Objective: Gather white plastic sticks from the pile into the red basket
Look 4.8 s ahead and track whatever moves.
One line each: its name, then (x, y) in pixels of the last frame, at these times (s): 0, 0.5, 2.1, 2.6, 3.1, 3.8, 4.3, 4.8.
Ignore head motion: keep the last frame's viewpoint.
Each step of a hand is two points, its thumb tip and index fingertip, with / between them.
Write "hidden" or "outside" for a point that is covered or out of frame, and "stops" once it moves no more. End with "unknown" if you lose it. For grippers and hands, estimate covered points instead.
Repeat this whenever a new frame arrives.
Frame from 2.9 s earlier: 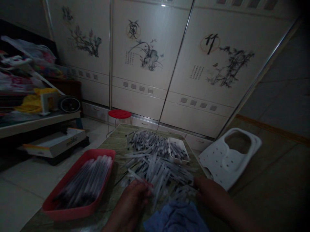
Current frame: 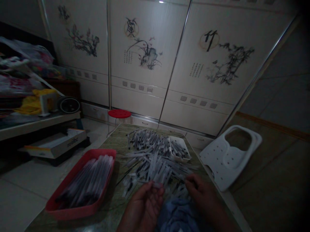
translucent white pen barrel: (149, 183) (146, 182) (152, 184) (154, 187) stops
left hand: (154, 186)/(154, 186) (151, 183)/(152, 184) (157, 184)/(155, 185) (159, 188)/(159, 187) (160, 185)/(166, 186) (159, 186)/(159, 186) (162, 187)/(160, 187) (163, 188)/(160, 188)
right hand: (187, 180)/(184, 185) (175, 178)/(175, 183) (174, 194)/(172, 196) (171, 196)/(167, 198) unknown

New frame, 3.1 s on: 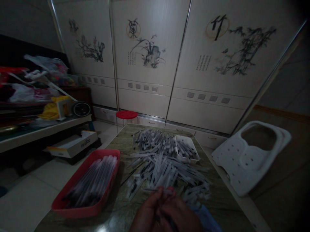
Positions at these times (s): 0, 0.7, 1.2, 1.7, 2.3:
left hand: (164, 188)/(169, 190) (162, 190)/(161, 190) (165, 190)/(163, 190) (167, 191)/(164, 191) (166, 191)/(165, 192)

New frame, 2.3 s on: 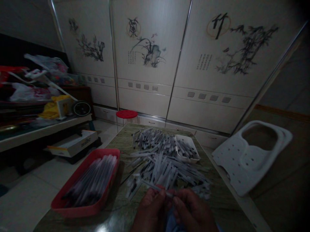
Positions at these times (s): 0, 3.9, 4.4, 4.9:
translucent white pen barrel: (157, 189) hidden (169, 183) (169, 184)
left hand: (166, 191)/(164, 192) (135, 191)/(138, 195) (127, 195)/(130, 195) unknown

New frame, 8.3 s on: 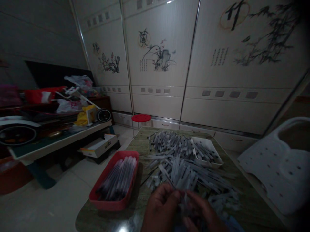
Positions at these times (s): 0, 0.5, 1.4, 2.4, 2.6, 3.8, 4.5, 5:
translucent white pen barrel: (170, 180) (118, 161) hidden hidden hidden hidden hidden hidden
thin black pen refill: hidden hidden (235, 197) (230, 200) (229, 197) (226, 196) stops
left hand: (180, 192)/(177, 199) (117, 169)/(116, 167) (170, 194)/(174, 192) (184, 213)/(183, 215) (174, 198)/(175, 202) (151, 188)/(154, 177) (152, 193)/(154, 198) (153, 194)/(153, 196)

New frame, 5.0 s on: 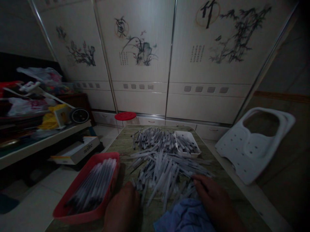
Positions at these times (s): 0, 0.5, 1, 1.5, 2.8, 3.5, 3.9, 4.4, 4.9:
thin black pen refill: (201, 184) (205, 185) (218, 185) (230, 194) hidden (210, 199) (200, 200) (190, 198) hidden
left hand: (134, 195)/(135, 197) (134, 197)/(135, 198) (135, 192)/(135, 196) (139, 193)/(138, 201) (174, 185)/(174, 189) (163, 185)/(163, 185) (160, 186)/(159, 186) (165, 188)/(162, 189) (161, 189)/(157, 190)
right hand: (197, 182)/(191, 178) (200, 183)/(193, 179) (214, 182)/(204, 177) (222, 191)/(210, 185) unknown

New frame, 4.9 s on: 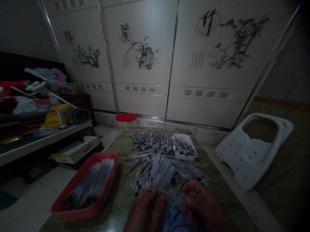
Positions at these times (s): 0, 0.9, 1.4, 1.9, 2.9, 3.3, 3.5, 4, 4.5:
translucent white pen barrel: (160, 191) (149, 190) (147, 191) (146, 191) (146, 188) stops
left hand: (156, 190)/(152, 191) (149, 189)/(144, 189) (147, 189)/(141, 190) (147, 189)/(142, 190) (144, 188)/(141, 187) stops
right hand: (184, 195)/(184, 195) (179, 184)/(174, 183) (178, 186)/(174, 185) (177, 186)/(174, 187) (162, 193)/(161, 194) (162, 194)/(162, 196) (161, 194)/(160, 195) (160, 189)/(160, 197) (160, 189)/(160, 197)

